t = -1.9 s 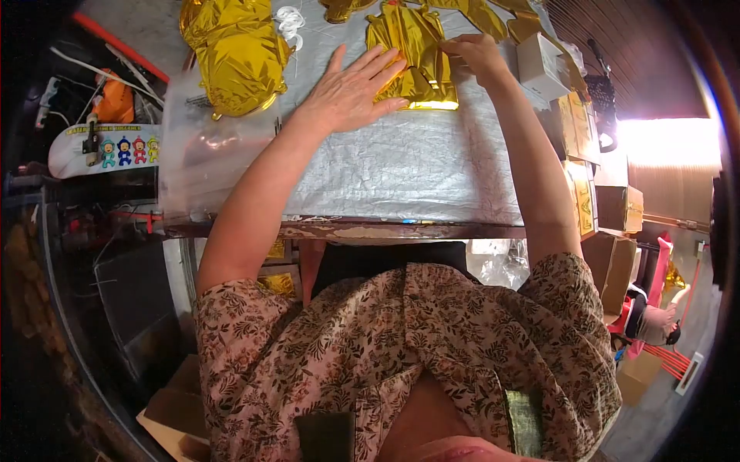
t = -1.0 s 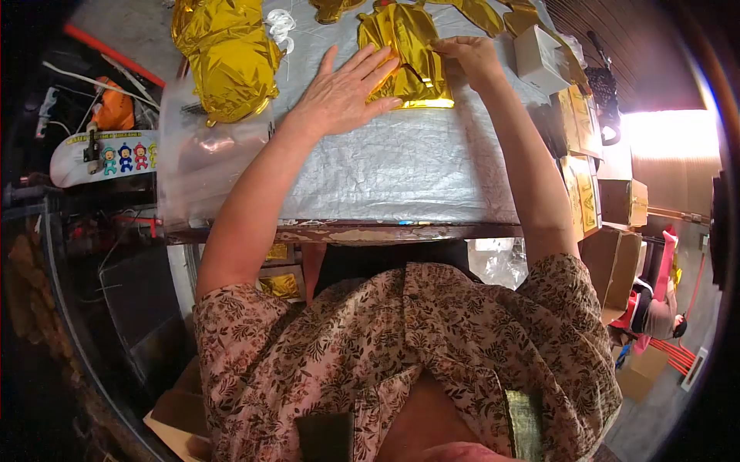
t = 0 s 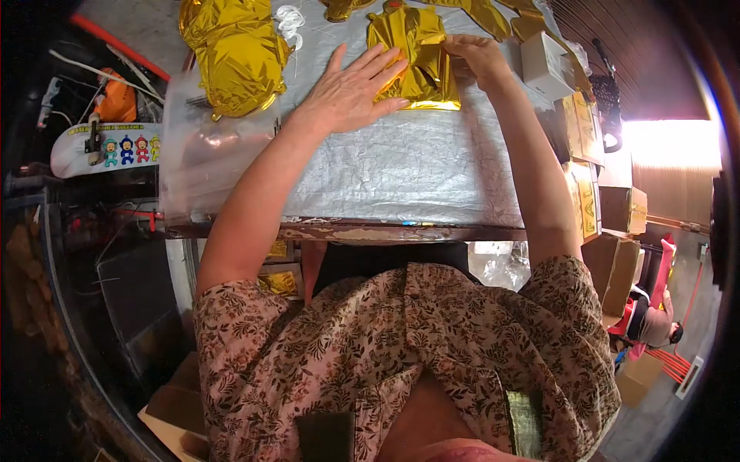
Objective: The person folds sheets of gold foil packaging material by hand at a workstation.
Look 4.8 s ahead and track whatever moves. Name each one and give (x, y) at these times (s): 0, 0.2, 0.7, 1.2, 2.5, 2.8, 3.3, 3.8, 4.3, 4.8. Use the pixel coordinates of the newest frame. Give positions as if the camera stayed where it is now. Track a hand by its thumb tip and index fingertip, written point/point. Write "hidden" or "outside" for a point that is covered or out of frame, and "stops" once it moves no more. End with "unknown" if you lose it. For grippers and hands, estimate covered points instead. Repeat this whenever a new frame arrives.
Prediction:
gold foil balloon: (414, 60) (415, 61) (411, 53) (443, 54) (501, 85) (487, 85) (425, 136) (421, 138) (426, 132) (426, 131)
left hand: (402, 104)/(400, 59) (402, 103)/(400, 59) (400, 70)/(369, 20) (415, 67)/(379, 44) (450, 103)/(447, 72) (413, 72)/(438, 46) (375, 129)/(400, 99) (366, 133)/(406, 107) (378, 139)/(410, 116) (441, 105)/(460, 87)
right hand: (444, 41)/(439, 42) (446, 41)/(442, 42) (447, 39)/(443, 42) (494, 48)/(482, 46) (543, 95)/(531, 89) (533, 102)/(526, 83) (470, 149)/(465, 138) (465, 154)/(460, 143) (470, 146)/(466, 138) (472, 145)/(467, 136)

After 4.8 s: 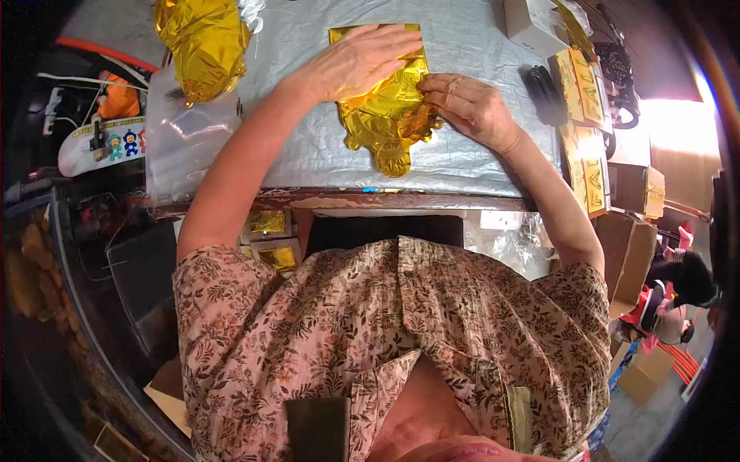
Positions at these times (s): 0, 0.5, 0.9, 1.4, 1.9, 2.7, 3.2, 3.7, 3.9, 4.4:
left hand: (399, 63)/(421, 43) (400, 73)/(419, 52) (401, 72)/(419, 42) (407, 39)/(415, 33) (406, 42)/(414, 36) (344, 53)/(357, 48) (346, 55)/(365, 53) (337, 54)/(366, 47) (329, 57)/(352, 47) (340, 57)/(361, 47)
right hand: (440, 104)/(431, 93) (438, 106)/(430, 92) (437, 105)/(430, 90) (435, 109)/(429, 92) (441, 106)/(426, 92) (448, 100)/(428, 86) (466, 99)/(441, 86) (350, 78)/(357, 62) (360, 72)/(368, 65) (364, 63)/(368, 60)

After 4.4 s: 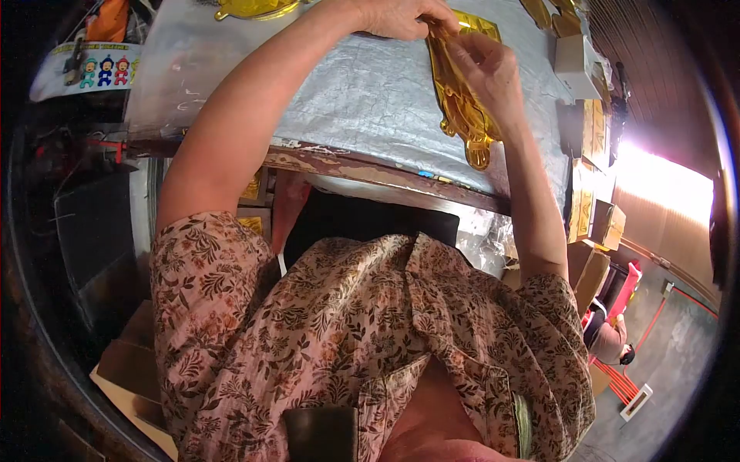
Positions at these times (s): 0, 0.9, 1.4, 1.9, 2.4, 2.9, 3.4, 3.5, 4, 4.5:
right hand: (451, 46)/(451, 44) (452, 64)/(457, 57) (447, 61)/(448, 50) (446, 58)/(448, 54) (452, 54)/(456, 51) (455, 52)/(459, 48) (453, 49)/(462, 48) (452, 47)/(461, 47) (450, 52)/(451, 46) (443, 66)/(439, 52)

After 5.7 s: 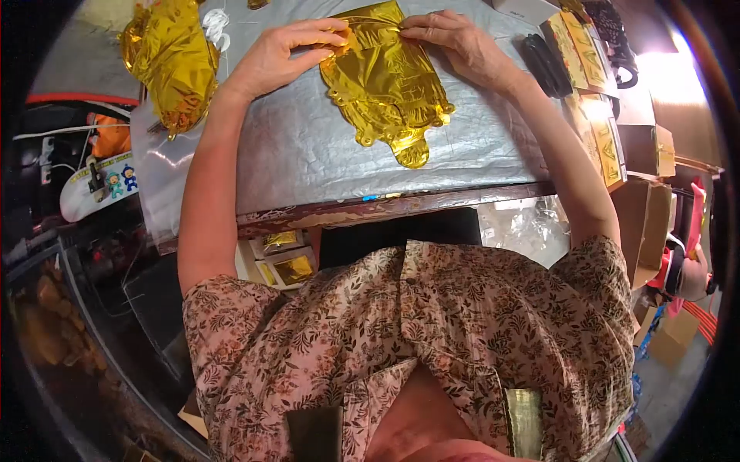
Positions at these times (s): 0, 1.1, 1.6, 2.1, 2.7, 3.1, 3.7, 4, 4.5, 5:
gold foil balloon: (385, 80) (384, 83) (384, 74) (375, 51) (373, 54) (367, 51) stops
left hand: (326, 53)/(343, 42) (318, 85)/(355, 61) (347, 96)/(401, 74) (364, 88)/(388, 71) (365, 96)/(386, 79) (365, 101)/(382, 68) (330, 102)/(322, 86) (337, 93)/(326, 80) (335, 83)/(318, 89) (339, 79)/(313, 90)
right hand: (429, 46)/(406, 31) (434, 45)/(410, 32) (438, 45)/(413, 34) (434, 75)/(418, 49) (431, 87)/(418, 61) (428, 78)/(420, 58) (430, 68)/(425, 62) (426, 66)/(420, 58) (419, 63)/(421, 59) (420, 65)/(424, 61)

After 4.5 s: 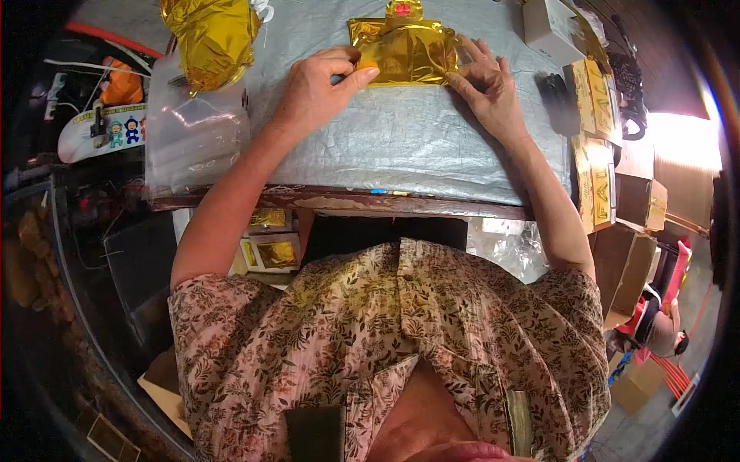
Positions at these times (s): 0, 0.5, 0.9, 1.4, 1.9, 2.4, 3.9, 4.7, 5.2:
gold foil balloon: (405, 52) (403, 52) (403, 54) (399, 53) (399, 54) (400, 54) (426, 55) (409, 75) (404, 72)
left hand: (369, 78)/(351, 80) (374, 76)/(346, 80) (373, 78)/(349, 80) (373, 78)/(347, 81) (367, 79)/(345, 45) (356, 60)/(355, 17) (432, 70)/(446, 17) (422, 137)/(430, 115) (420, 106)/(401, 107)
right hand: (449, 78)/(451, 75) (449, 80)/(453, 77) (445, 81)/(455, 83) (445, 79)/(452, 77) (446, 80)/(455, 82) (448, 80)/(456, 80) (449, 87)/(458, 86) (449, 107)/(448, 89) (448, 102)/(446, 92)

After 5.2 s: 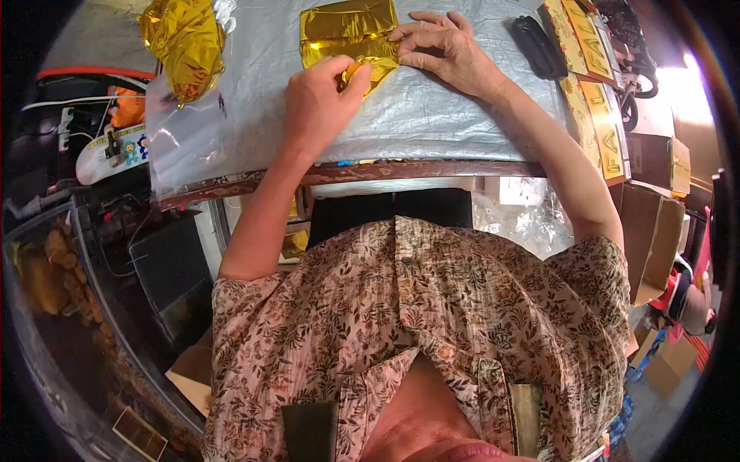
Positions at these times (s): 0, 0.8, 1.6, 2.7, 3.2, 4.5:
left hand: (367, 72)/(352, 78) (367, 74)/(356, 67) (364, 66)/(347, 61) (298, 50)/(287, 44) (327, 89)/(300, 25) (332, 60)/(312, 68)

